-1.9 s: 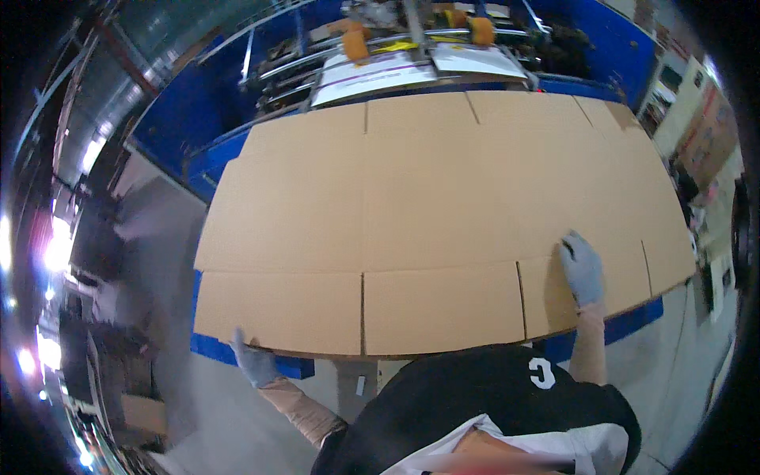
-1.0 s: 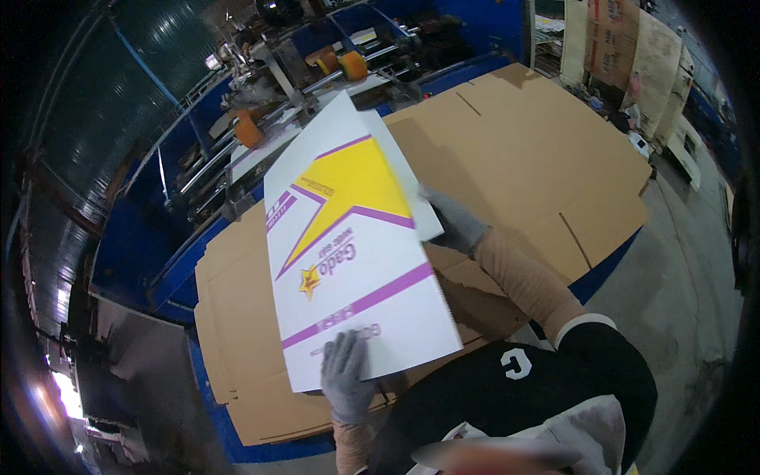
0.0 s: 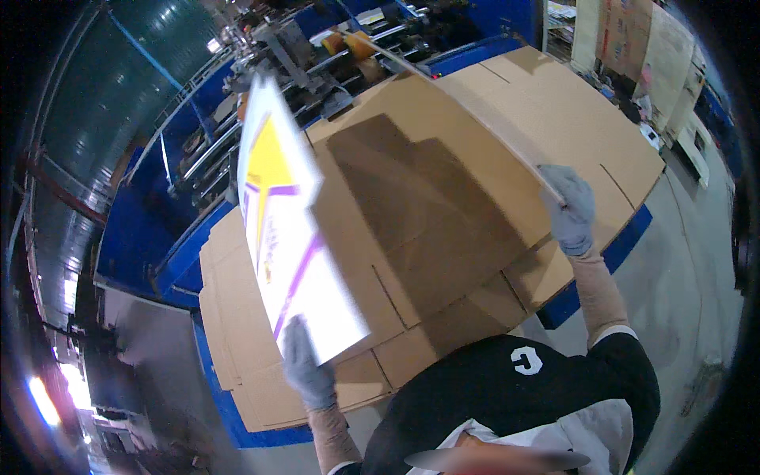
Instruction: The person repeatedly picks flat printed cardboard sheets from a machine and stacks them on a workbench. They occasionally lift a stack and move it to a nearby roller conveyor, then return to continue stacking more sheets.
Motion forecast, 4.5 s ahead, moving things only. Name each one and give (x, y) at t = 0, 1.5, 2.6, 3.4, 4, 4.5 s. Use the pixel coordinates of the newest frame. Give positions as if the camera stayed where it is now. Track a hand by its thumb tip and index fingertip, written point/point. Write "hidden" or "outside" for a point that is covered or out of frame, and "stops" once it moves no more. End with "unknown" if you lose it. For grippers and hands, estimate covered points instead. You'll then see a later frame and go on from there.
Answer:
white printed cardboard box blank with yellow star: (410, 220) (409, 322) (409, 322) hidden hidden hidden
white printed cardboard box blank with yellow star: (457, 327) (451, 309) (420, 339) (437, 336) (442, 333) (431, 288)
left hand: (314, 346)/(305, 324) (314, 447)/(301, 454) (283, 473)/(264, 468) (311, 450)/(292, 438) (296, 463)/(284, 455) (403, 406)/(403, 383)
right hand: (555, 193)/(551, 171) (539, 302)/(538, 285) (629, 258)/(641, 251) (610, 287)/(612, 277) (662, 245)/(666, 235) (566, 315)/(550, 299)

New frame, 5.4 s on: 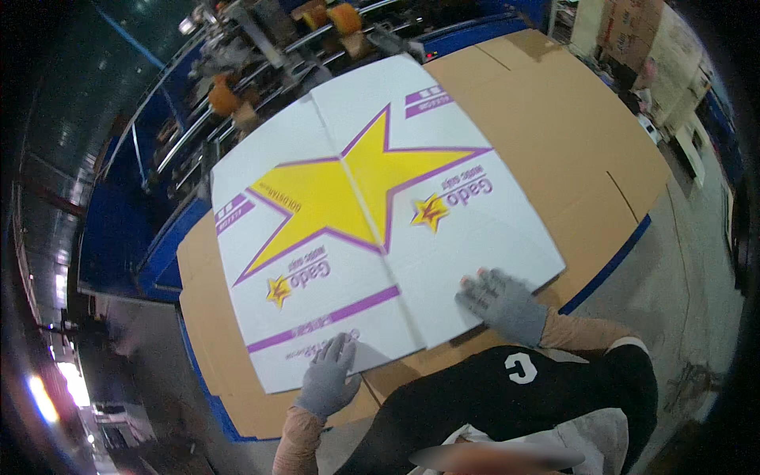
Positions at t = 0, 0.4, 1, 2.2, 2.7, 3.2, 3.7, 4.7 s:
white printed cardboard box blank with yellow star: (368, 214) (409, 160) (411, 166) (377, 217) (318, 327) (287, 177) (193, 420) (193, 420)
white printed cardboard box blank with yellow star: (552, 160) (552, 160) (552, 160) (552, 160) (552, 160) (552, 160) (357, 301) (311, 471)
left hand: (355, 367)/(350, 335) (348, 141)/(358, 149) (349, 159)/(355, 166) (384, 212)/(371, 200) (395, 357)/(376, 325) (331, 222)/(312, 202) (302, 403)/(290, 421) (272, 435)/(254, 426)
right hand: (483, 315)/(464, 299) (454, 129)/(457, 116) (431, 86)/(439, 97) (467, 195)/(473, 168) (510, 301)/(503, 261) (447, 148)/(446, 119) (480, 154)/(482, 141) (526, 202)/(512, 204)

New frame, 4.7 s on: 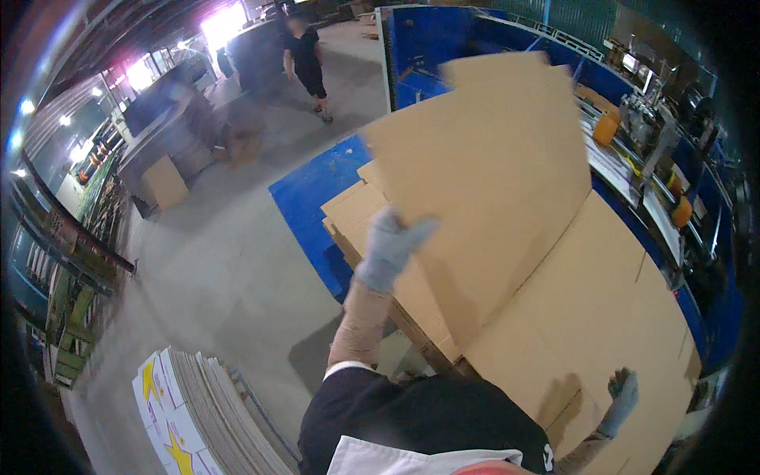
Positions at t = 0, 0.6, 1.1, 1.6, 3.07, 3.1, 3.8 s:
white printed cardboard box blank with yellow star: (552, 285) (607, 319) (578, 311) (546, 299) (562, 297) (561, 298) (548, 267)
left hand: (438, 230)/(437, 208) (556, 388)/(570, 380) (522, 267)/(532, 241) (463, 224)/(476, 206) (489, 318)/(513, 316) (486, 319)/(511, 316) (622, 246)/(617, 262)
right hand: (636, 376)/(626, 371) (633, 372)/(631, 365) (618, 430)/(625, 426) outside (559, 391)/(567, 373) (558, 393)/(565, 374) (647, 318)/(648, 319)

